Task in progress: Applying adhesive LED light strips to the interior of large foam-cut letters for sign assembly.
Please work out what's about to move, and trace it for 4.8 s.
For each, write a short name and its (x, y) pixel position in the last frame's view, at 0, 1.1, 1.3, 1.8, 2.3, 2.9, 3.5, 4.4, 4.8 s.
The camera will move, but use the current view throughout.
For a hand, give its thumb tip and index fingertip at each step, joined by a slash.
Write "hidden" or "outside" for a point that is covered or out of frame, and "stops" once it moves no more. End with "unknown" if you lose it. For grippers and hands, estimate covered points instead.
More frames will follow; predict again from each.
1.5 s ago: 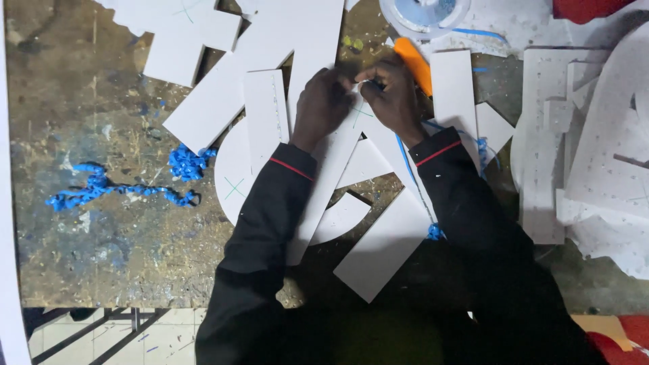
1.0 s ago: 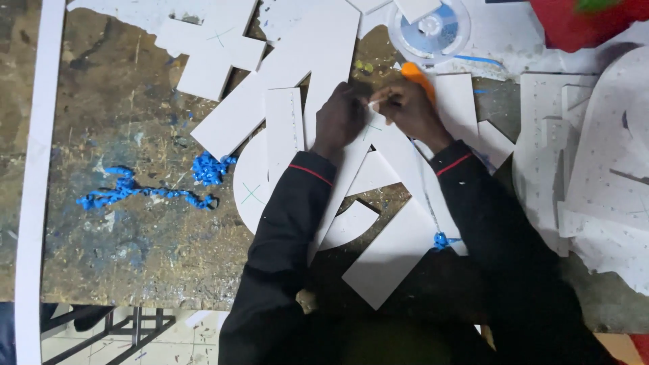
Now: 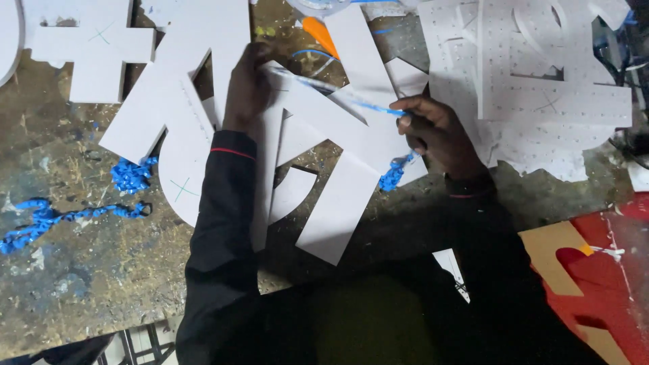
white foam letter W: (294, 103) (290, 129) stops
thin white LED strip: (340, 94) (273, 78) (274, 86) (271, 88) (271, 90) (275, 90) (278, 90) (279, 93) (281, 96)
tangle of blue backing tape: (392, 176) (422, 36) stops
left hand: (258, 74)/(270, 48) (266, 95)/(255, 73) (269, 105)/(262, 86) (269, 100)/(269, 95) (270, 94)/(267, 92) (266, 97)/(272, 90) (270, 95)/(272, 91) (267, 96)/(272, 95) (270, 100)/(273, 99)
right hand: (400, 122)/(392, 110) (279, 75)/(255, 70) (275, 77)/(268, 79) (275, 77)/(265, 77) (280, 84)/(271, 86) (286, 91)/(281, 94) (293, 92)/(286, 94) (292, 101)/(282, 100) (294, 103)/(285, 104)

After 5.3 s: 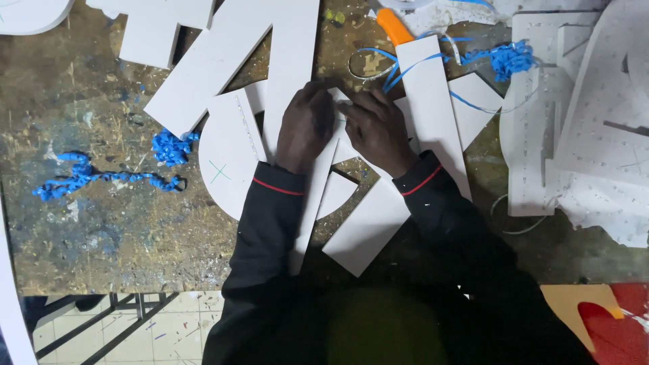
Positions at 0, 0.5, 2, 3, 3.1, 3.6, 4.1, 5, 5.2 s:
white foam letter W: (340, 132) (340, 132) (351, 149) (317, 115) (318, 112) (320, 111) (329, 109) (315, 116) (312, 119)
thin white LED strip: (340, 100) (343, 104) (413, 119) (332, 101) (332, 97) (336, 102) (338, 102) (342, 120) (340, 120)
tangle of blue backing tape: (510, 59) (510, 59) (538, 131) (492, 191) stops
left hand: (333, 103)/(334, 99) (329, 129)/(339, 95) (334, 156)/(345, 118) (323, 120)/(304, 80) (323, 120)/(305, 79) (323, 120)/(308, 79) (323, 120)/(318, 84) (310, 130)/(315, 100) (307, 134)/(314, 100)
right hand: (349, 115)/(339, 111) (352, 117)/(341, 112) (618, 150)/(600, 148) (361, 113)/(344, 105) (369, 112)/(344, 104) (374, 112)/(342, 106) (375, 111)/(343, 105) (364, 137)/(355, 127) (365, 141)/(352, 135)

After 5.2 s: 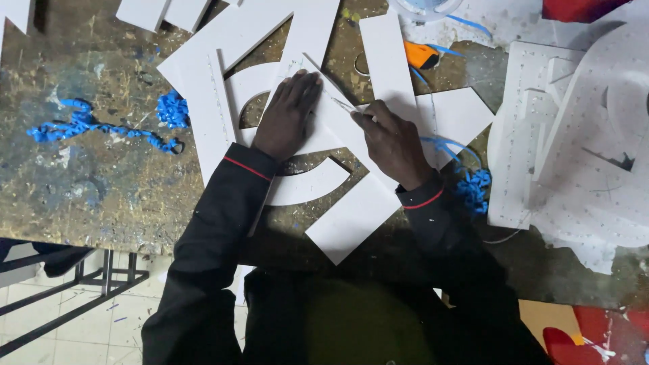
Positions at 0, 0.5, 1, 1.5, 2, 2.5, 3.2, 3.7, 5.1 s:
white foam letter W: (318, 101) (317, 101) (320, 97) (320, 97) (319, 100) (310, 97) (288, 84) (287, 81) (254, 73)
thin white LED strip: (345, 105) (346, 108) (350, 113) (350, 112) (350, 111) (356, 121) (368, 134) (374, 140) (346, 138)
left hand: (311, 116)/(322, 84) (311, 115)/(322, 85) (311, 116)/(324, 82) (312, 114)/(324, 81) (315, 119)/(329, 85) (345, 151)/(355, 119) (313, 126)/(331, 98) (349, 150)/(356, 116) (324, 148)/(335, 127)
right hand: (365, 127)/(354, 120) (372, 129)/(356, 121) (366, 131)/(354, 126) (368, 130)/(356, 126) (367, 130)/(356, 127) (369, 133)/(357, 129) (393, 153)/(383, 151) (394, 155)/(384, 152) (370, 155)/(363, 146)

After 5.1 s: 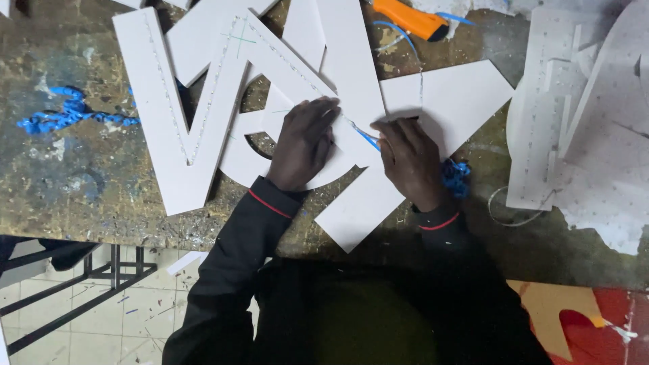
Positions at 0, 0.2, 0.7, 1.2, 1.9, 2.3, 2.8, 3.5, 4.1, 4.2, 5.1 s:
white foam letter W: (251, 56) (263, 64) stops
thin white LED strip: (353, 124) (370, 139) (384, 128) (360, 133) (361, 133) (371, 145) (372, 136) (373, 142) (371, 131) stops
tangle of blue backing tape: (455, 177) (461, 178) (450, 183) (464, 165) stops
left hand: (330, 135)/(340, 112) (331, 134)/(341, 112) (326, 136)/(341, 113) (335, 144)/(352, 123) (349, 132)/(353, 130) (358, 146)/(369, 133) (359, 151)/(359, 144) (358, 143)/(365, 140) (360, 136)/(354, 114) (354, 129)/(349, 105) (364, 136)/(358, 128)
right hand: (378, 141)/(371, 131) (388, 155)/(389, 150) (559, 138)/(551, 129) (368, 140)/(369, 131) (376, 143)/(365, 140) (382, 148)/(373, 148) (384, 136)/(377, 130) (379, 148)/(377, 146) (378, 127)/(378, 122) (379, 127)/(380, 123) (376, 132)/(377, 128)

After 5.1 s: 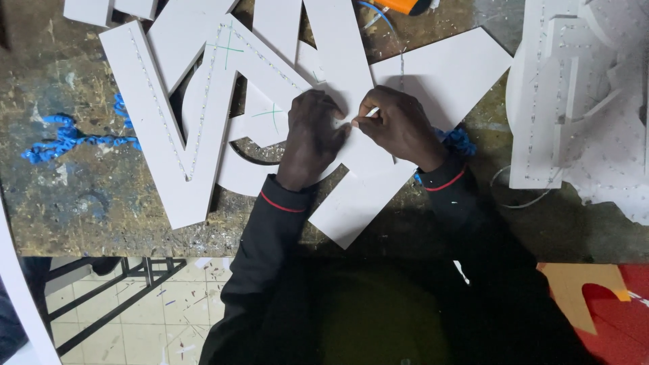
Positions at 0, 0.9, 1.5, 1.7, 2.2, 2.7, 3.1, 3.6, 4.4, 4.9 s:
white foam letter W: (238, 65) (238, 65) (238, 65) (238, 65) (238, 65) (239, 68) (228, 80) (250, 63) (360, 69) (356, 65)
thin white LED strip: (355, 121) (361, 121) (351, 110) (350, 108) (349, 102) (354, 95) (346, 110) (358, 169) (352, 138) (352, 125)
tangle of blue backing tape: (456, 142) (456, 142) (456, 142) (456, 142) (456, 142) (456, 142) (456, 142) (456, 142) (424, 195) (500, 125)
left hand: (350, 126)/(343, 119) (350, 127)/(352, 122) (353, 131)/(355, 122) (354, 131)/(356, 119) (350, 134)/(357, 122) (331, 153)/(317, 125) (321, 149)/(284, 122) (317, 198)/(290, 138) (263, 111)/(279, 84) (250, 104)/(257, 84)
right hand: (362, 121)/(362, 117) (365, 118)/(360, 116) (353, 108)/(348, 110) (355, 111)/(345, 104) (356, 108)/(342, 94) (362, 104)/(365, 61) (357, 113)/(368, 70) (389, 176)/(380, 164) (416, 151)/(408, 140) (518, 102)/(517, 95)

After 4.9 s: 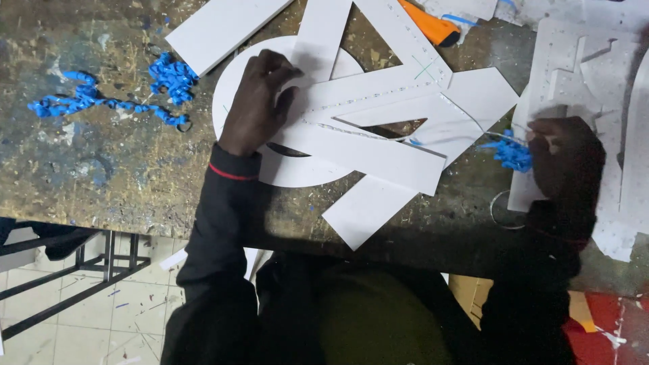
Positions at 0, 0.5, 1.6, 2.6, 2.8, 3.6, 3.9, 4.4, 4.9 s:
thin white LED strip: (375, 136) (353, 133) (352, 139) (388, 150) (393, 152) stops
left hand: (292, 97)/(304, 79) (321, 143)/(321, 123) (318, 141)/(326, 131) (370, 174)/(364, 139) (369, 173)/(369, 142) (370, 170)/(354, 130) stops
right hand: (530, 134)/(528, 129) (383, 138)/(369, 136) (380, 143)/(369, 154) (425, 154)/(414, 157) (423, 158)/(413, 161) (424, 162)/(415, 163) (426, 164)/(412, 162) (421, 161)/(408, 161) (418, 163)/(408, 165)

